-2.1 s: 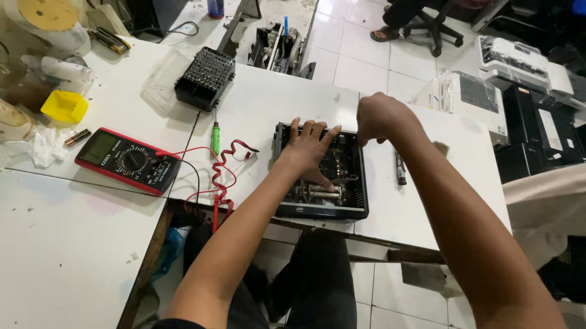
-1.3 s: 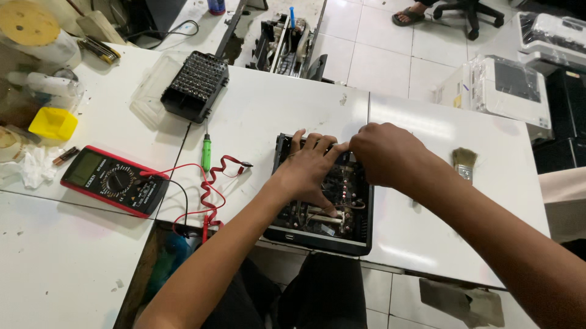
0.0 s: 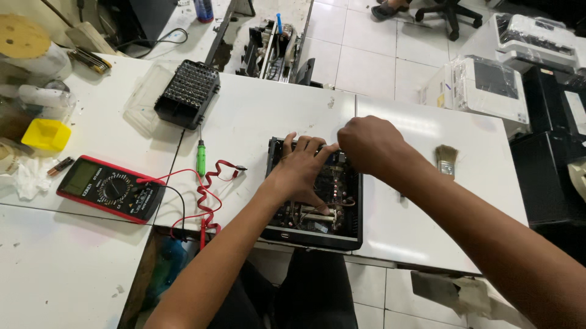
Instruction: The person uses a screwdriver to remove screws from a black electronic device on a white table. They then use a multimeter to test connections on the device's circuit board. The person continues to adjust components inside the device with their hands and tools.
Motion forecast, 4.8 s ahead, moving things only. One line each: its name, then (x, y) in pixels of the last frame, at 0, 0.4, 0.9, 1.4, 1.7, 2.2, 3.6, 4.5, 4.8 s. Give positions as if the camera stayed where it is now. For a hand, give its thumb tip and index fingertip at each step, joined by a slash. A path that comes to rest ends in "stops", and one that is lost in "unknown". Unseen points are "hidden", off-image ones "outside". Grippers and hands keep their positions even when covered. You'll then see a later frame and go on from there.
yellow and black screwdriver: hidden hidden (366, 168) (376, 166) (376, 161) (380, 164) (358, 151) (333, 156) (332, 155)
left hand: (327, 217)/(337, 146) (326, 215)/(336, 145) (329, 212)/(335, 143) (329, 210)/(334, 141) (328, 209)/(334, 139) (331, 211)/(334, 141) (341, 160)/(341, 153) (297, 112)/(305, 111) (306, 114)/(314, 113)
right hand: (357, 155)/(357, 152) (360, 158)/(374, 162) (365, 180)/(371, 170) (359, 172)/(362, 165) (360, 169)/(364, 166) (364, 170)/(366, 166) (341, 155)/(343, 158) (325, 159)/(326, 163) (323, 160)/(324, 158)

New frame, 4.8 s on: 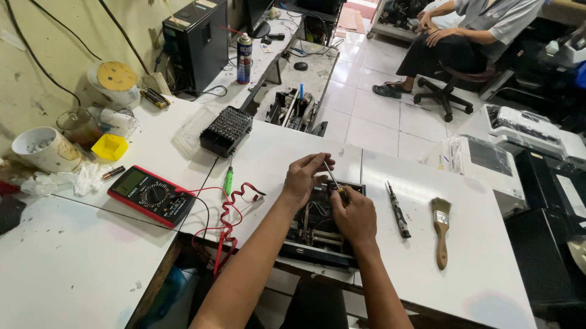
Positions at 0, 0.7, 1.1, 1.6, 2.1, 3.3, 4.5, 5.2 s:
yellow and black screwdriver: (342, 191) (342, 189) (345, 192) (345, 188) (346, 191) (358, 191) (366, 192) (366, 197)
left hand: (324, 154)/(329, 155) (328, 157)/(331, 155) (329, 156)/(331, 155) (332, 156)/(333, 155) (335, 160)/(333, 159) (338, 155)/(339, 154) (326, 164)/(326, 158) (334, 279)/(340, 207)
right hand: (334, 193)/(335, 194) (337, 190)/(335, 189) (338, 191)/(335, 190) (341, 189)/(339, 187) (337, 191)/(342, 185) (352, 197)/(361, 184) (361, 201)/(369, 189) (365, 207)/(369, 192)

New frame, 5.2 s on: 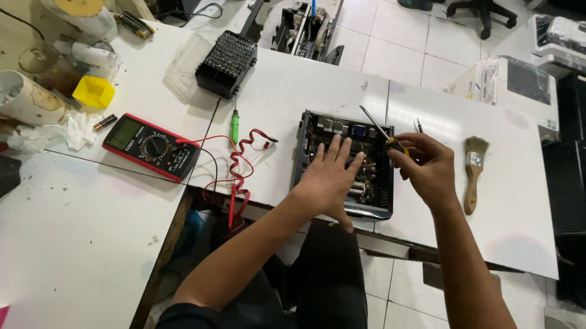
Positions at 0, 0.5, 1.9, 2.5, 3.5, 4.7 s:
yellow and black screwdriver: (392, 142) (373, 139) (344, 141) hidden hidden hidden
open black electronic device with circuit board: (344, 165) (344, 165) (344, 165) (344, 165) (350, 175) (348, 177)
left hand: (353, 231)/(361, 155) (352, 224)/(364, 161) (357, 240)/(370, 175) (357, 241)/(368, 176) (356, 238)/(366, 180) (354, 241)/(354, 193)
right hand: (390, 154)/(396, 137) (376, 152)/(376, 135) (337, 155)/(339, 142) (340, 149)/(337, 140) (335, 145)/(332, 138) (336, 137)/(330, 139)

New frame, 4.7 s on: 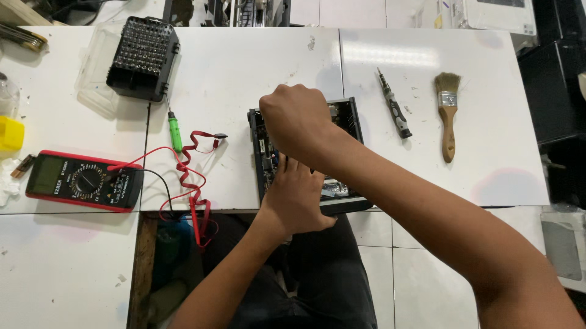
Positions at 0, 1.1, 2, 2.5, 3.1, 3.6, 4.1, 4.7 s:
slim gray and black precision screwdriver: (394, 106) (394, 106) (290, 111) (282, 110) (283, 110) (286, 108) (305, 103) (404, 108)
left hand: (332, 223)/(324, 170) (334, 219)/(331, 151) (340, 218)/(331, 148) (341, 222)/(331, 154) (338, 219)/(330, 152) (337, 221)/(329, 157) (353, 228)/(330, 151) (317, 136)/(299, 108)
right hand: (285, 116)/(279, 120) (391, 112)/(404, 99) (277, 108)/(281, 104) (272, 107)/(274, 105) (273, 108)/(273, 105) (276, 104)/(276, 102) (293, 96)/(297, 92) (397, 78)/(395, 86)

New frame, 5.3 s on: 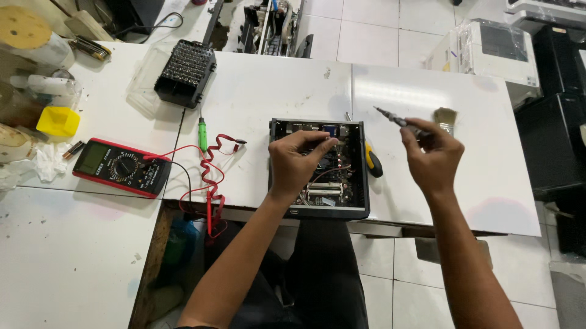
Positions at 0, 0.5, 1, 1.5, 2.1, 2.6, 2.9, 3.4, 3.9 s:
yellow and black screwdriver: (369, 154) (369, 154) (374, 145) (383, 169) (383, 167) (382, 162) (379, 162) (365, 154) (370, 153)
slim gray and black precision screwdriver: (403, 123) (386, 139) (368, 137) stops
left hand: (334, 137)/(328, 130) (332, 138)/(325, 132) (334, 142)/(327, 135) (335, 147)/(327, 136) (341, 157)/(335, 144) (333, 157)/(330, 146) (333, 158)/(330, 149) (327, 142)/(325, 132) (323, 136)/(327, 131)
right hand: (403, 130)/(407, 120) (386, 154)/(384, 147) (374, 154)/(377, 144) (390, 177)/(394, 164) (392, 173)/(396, 159) (391, 174)/(397, 153) (389, 172)/(392, 154) (377, 158)/(376, 150) (380, 157)/(380, 149)

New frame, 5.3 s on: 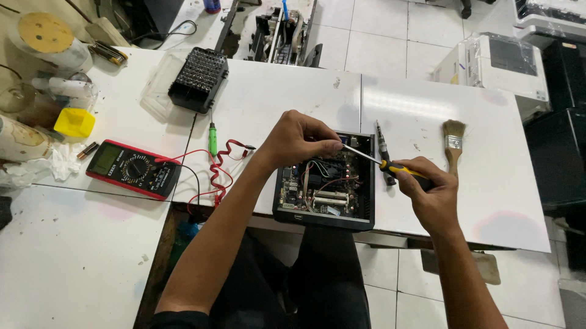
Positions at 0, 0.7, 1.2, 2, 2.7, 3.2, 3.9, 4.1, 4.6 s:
yellow and black screwdriver: (389, 166) (386, 165) (388, 161) (360, 146) (330, 139) (323, 139) (403, 143) (393, 147) (397, 145)
left hand: (342, 148)/(343, 140) (339, 145)/(341, 137) (342, 138)/(345, 128) (359, 227)/(344, 185) (341, 238)/(346, 182) (342, 238)/(348, 182) (366, 226)/(346, 172) (329, 200)/(338, 169) (318, 202)/(340, 142)
right hand: (396, 172)/(395, 163) (394, 170)/(393, 161) (399, 167)/(394, 159) (365, 149)/(368, 141) (326, 142)/(331, 134) (317, 142)/(321, 134) (406, 151)/(415, 141) (398, 158)/(402, 149) (381, 169)/(393, 163)

